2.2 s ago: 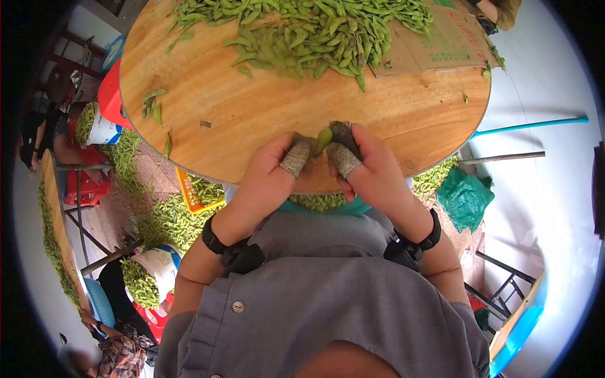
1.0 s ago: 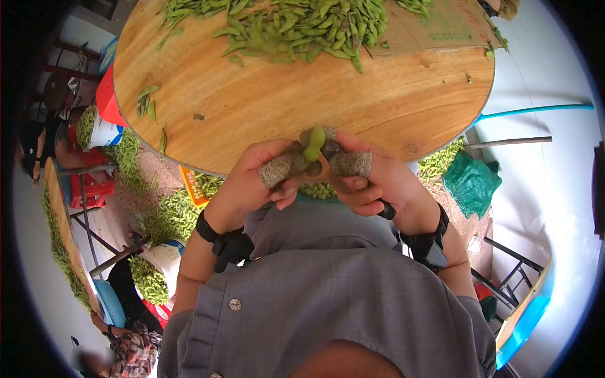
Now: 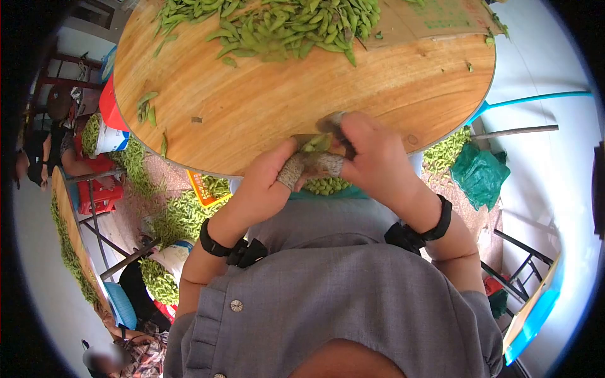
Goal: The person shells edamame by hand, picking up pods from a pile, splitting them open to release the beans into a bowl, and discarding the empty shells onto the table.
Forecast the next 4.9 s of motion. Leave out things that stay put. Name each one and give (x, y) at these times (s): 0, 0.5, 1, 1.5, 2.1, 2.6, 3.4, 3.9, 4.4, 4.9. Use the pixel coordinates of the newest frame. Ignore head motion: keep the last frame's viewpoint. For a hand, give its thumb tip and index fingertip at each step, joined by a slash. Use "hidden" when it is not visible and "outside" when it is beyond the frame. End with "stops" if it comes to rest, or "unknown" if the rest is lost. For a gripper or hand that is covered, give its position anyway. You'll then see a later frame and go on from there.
green edamame pod: (317, 144) (315, 153) (318, 141) (329, 150) (327, 180) (212, 194) hidden hidden hidden hidden
green edamame pod: hidden hidden hidden hidden hidden hidden (262, 63) (305, 126) (310, 144) (304, 137)
small black-handled knife: (346, 145) (336, 153) (358, 180) (365, 166) (355, 189) (323, 202) (347, 161) (345, 174) (357, 188) (345, 184)
left hand: (297, 164)/(311, 155) (299, 174)/(316, 163) (302, 157)/(311, 142) (303, 153)/(318, 160) (320, 192)/(313, 183) (182, 186)/(176, 187) (261, 84)/(263, 75) (296, 152)/(305, 147) (299, 171)/(297, 162) (291, 160)/(289, 145)
right hand: (329, 152)/(333, 125) (327, 157)/(327, 135) (346, 182)/(344, 168) (337, 155)/(337, 147) (331, 171)/(329, 181) (338, 208)/(325, 195) (333, 178)/(326, 159) (332, 160)/(311, 136) (332, 154)/(309, 142) (323, 152)/(304, 142)

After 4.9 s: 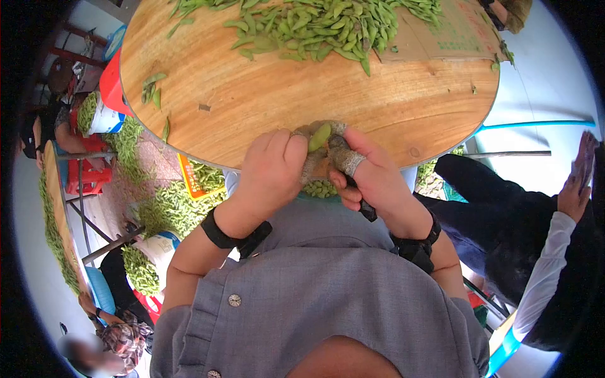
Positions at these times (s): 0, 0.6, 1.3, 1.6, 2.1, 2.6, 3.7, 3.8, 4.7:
green edamame pod: (320, 138) (325, 150) (326, 163) (320, 139) (297, 107) (337, 131) (343, 147) (336, 135) (360, 144)
small black-handled knife: (355, 187) (357, 152) (361, 165) (367, 147) (362, 138) (362, 148) (376, 149) (378, 149) (386, 169)
left hand: (301, 160)/(303, 144) (313, 168)/(316, 153) (308, 170)/(312, 162) (308, 152)/(317, 139) (298, 124)/(308, 110) (322, 154)/(334, 149) (323, 156)/(329, 156) (317, 154)/(324, 151) (320, 166)/(333, 166)
right hand: (338, 154)/(321, 143) (348, 153)/(346, 138) (350, 181)/(354, 164) (344, 162)/(336, 156) (357, 148)/(354, 124) (357, 164)/(343, 143) (360, 165)/(345, 149) (357, 151)/(358, 132) (374, 131)/(364, 130)

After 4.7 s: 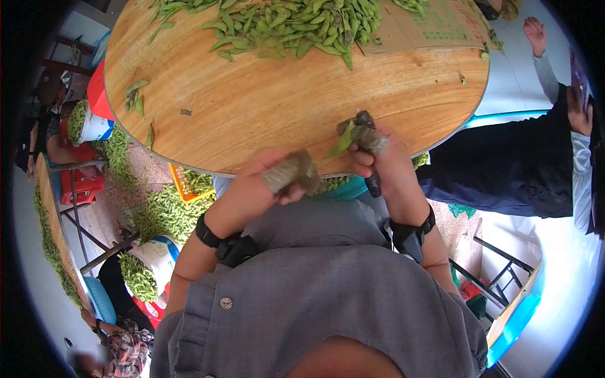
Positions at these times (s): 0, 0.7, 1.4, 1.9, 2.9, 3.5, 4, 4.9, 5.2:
green edamame pod: (342, 141) (328, 157) (322, 157) (308, 159) hidden hidden hidden hidden hidden
green edamame pod: hidden hidden hidden hidden hidden (303, 43) (312, 135) (319, 159) (320, 161)
small black-handled knife: (371, 165) (356, 180) (353, 161) (350, 161) (344, 162) (369, 141) (351, 184) (366, 203) (368, 206)
left hand: (299, 166)/(314, 165) (313, 170)/(329, 174) (302, 177)/(313, 162) (294, 176)/(290, 174) (177, 172)/(166, 156) (291, 63)/(283, 60) (305, 161)/(313, 161) (302, 184)/(300, 174) (317, 178)/(320, 176)
right hand: (356, 126)/(345, 126) (337, 161)/(329, 157) (331, 172)/(340, 154) (342, 191)/(337, 173) (331, 170)/(329, 155) (359, 150)/(352, 128) (335, 166)/(314, 140) (336, 164)/(315, 154) (339, 159)/(319, 150)

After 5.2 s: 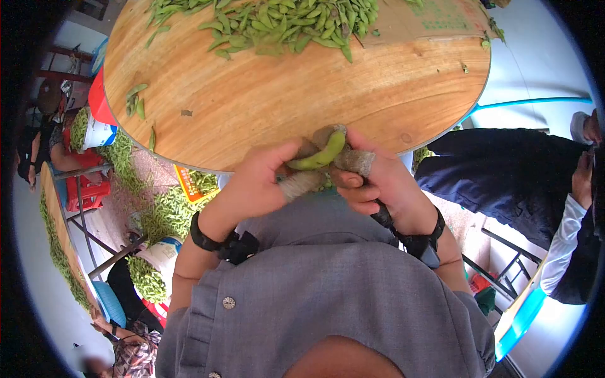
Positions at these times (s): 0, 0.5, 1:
small black-handled knife: (372, 199) (359, 172) (346, 157)
left hand: (319, 173)/(323, 170) (310, 167)/(318, 156) (308, 175)/(309, 169)
right hand: (341, 153)/(320, 144) (327, 138)/(328, 141) (336, 165)/(337, 146)

